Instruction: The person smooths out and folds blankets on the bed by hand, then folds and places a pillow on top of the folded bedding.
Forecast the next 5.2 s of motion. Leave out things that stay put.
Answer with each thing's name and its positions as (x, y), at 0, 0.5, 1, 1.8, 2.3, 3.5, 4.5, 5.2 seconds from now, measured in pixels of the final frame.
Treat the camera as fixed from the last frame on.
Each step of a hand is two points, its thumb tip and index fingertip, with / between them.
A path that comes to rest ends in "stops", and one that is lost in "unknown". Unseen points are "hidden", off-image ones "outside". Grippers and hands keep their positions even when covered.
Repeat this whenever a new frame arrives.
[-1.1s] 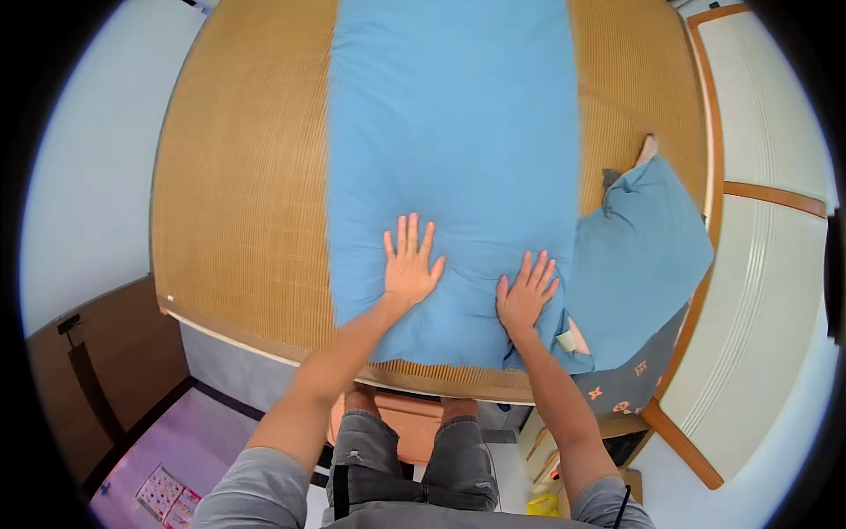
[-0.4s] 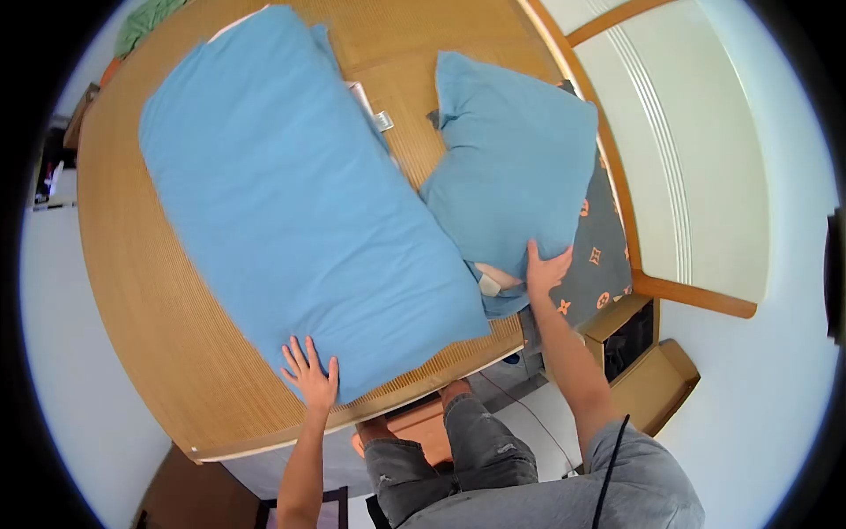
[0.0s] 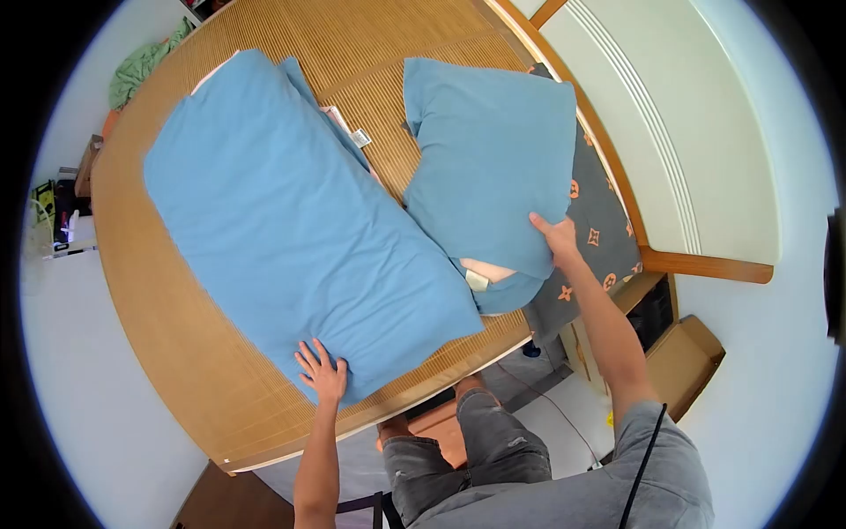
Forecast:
blue and pink pillow: (492, 172) (537, 188) (283, 271) (232, 296) (290, 268) (292, 262) (292, 262) hidden
gray pillow with orange patterns: (591, 231) (591, 231) (591, 231) (591, 231) (591, 231) (566, 191) (274, 283) (257, 287)
left hand: (339, 363)/(314, 342) (398, 310)/(387, 275) (245, 355)/(269, 332) (218, 370)/(203, 348) (277, 360)/(268, 355) (390, 288)/(353, 253) (221, 365)/(239, 348) (271, 386)/(276, 370)
right hand: (533, 215)/(541, 209) (533, 263)/(559, 219) (340, 397)/(310, 373) (335, 290)/(340, 255) (395, 294)/(406, 270) (628, 251)/(619, 212) (264, 382)/(242, 376) (302, 271)/(335, 239)

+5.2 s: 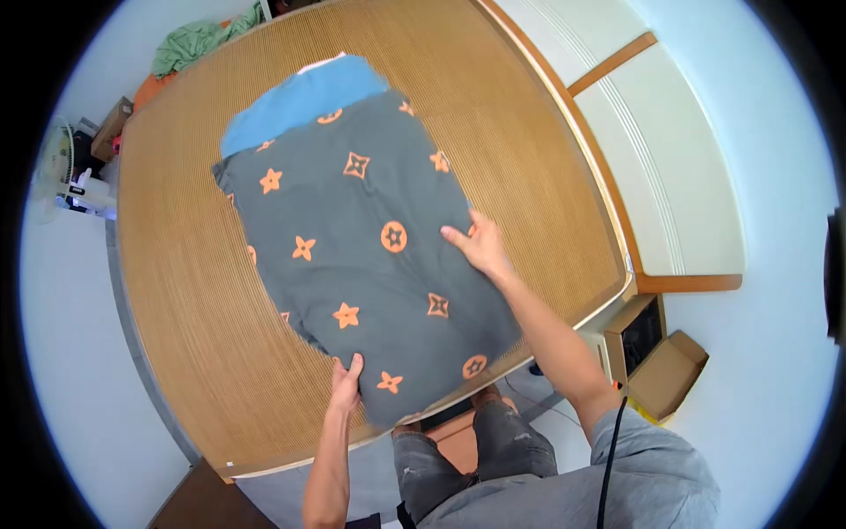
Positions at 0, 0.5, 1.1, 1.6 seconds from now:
folded blue blanket: (304, 99) (304, 99) (419, 203) (435, 201)
gray pillow with orange patterns: (370, 251) (379, 251) (344, 260) (362, 256)
left hand: (359, 353)/(356, 342) (314, 320)/(319, 316) (294, 323)/(301, 323) (307, 319)/(312, 320)
right hand: (443, 235)/(464, 219) (459, 236)/(476, 216) (472, 249)/(464, 246) (481, 249)/(476, 245)

